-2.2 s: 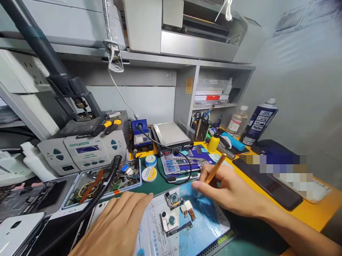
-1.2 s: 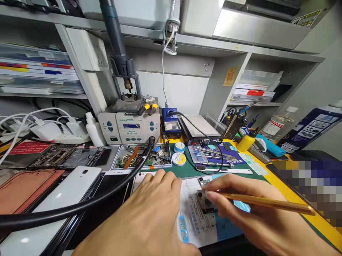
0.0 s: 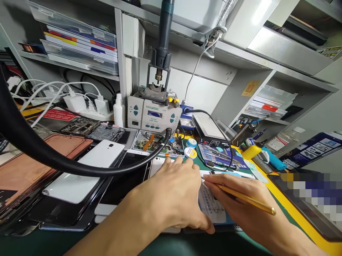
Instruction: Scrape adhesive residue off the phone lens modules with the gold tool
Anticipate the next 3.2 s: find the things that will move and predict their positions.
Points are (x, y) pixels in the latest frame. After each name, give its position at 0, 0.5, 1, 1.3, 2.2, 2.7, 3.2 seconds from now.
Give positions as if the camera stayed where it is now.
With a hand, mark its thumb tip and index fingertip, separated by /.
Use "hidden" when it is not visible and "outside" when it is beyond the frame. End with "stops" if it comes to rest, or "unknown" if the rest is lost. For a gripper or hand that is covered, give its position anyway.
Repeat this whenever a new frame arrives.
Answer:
gold scraping tool: (240, 196) (243, 215) (238, 219) (251, 215) (284, 157) stops
left hand: (214, 234)/(196, 186) (212, 233)/(197, 187) (213, 236)/(195, 186) (213, 233)/(198, 185) (209, 187)/(202, 190) (204, 180)/(199, 183) (213, 179)/(200, 175)
right hand: (213, 184)/(203, 185) (218, 195)/(207, 191) (223, 203)/(210, 194) (225, 199)/(216, 194) (257, 146)/(249, 153) (258, 147)/(252, 154) (260, 146)/(253, 153)

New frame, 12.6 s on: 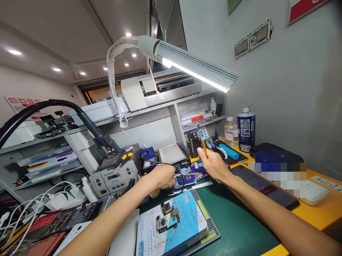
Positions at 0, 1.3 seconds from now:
gold scraping tool: (205, 149) (180, 227)
silver tweezers: (183, 174) (109, 227)
left hand: (175, 184)/(171, 179) (130, 229)/(136, 228)
right hand: (194, 155)/(195, 153) (161, 230)/(159, 223)

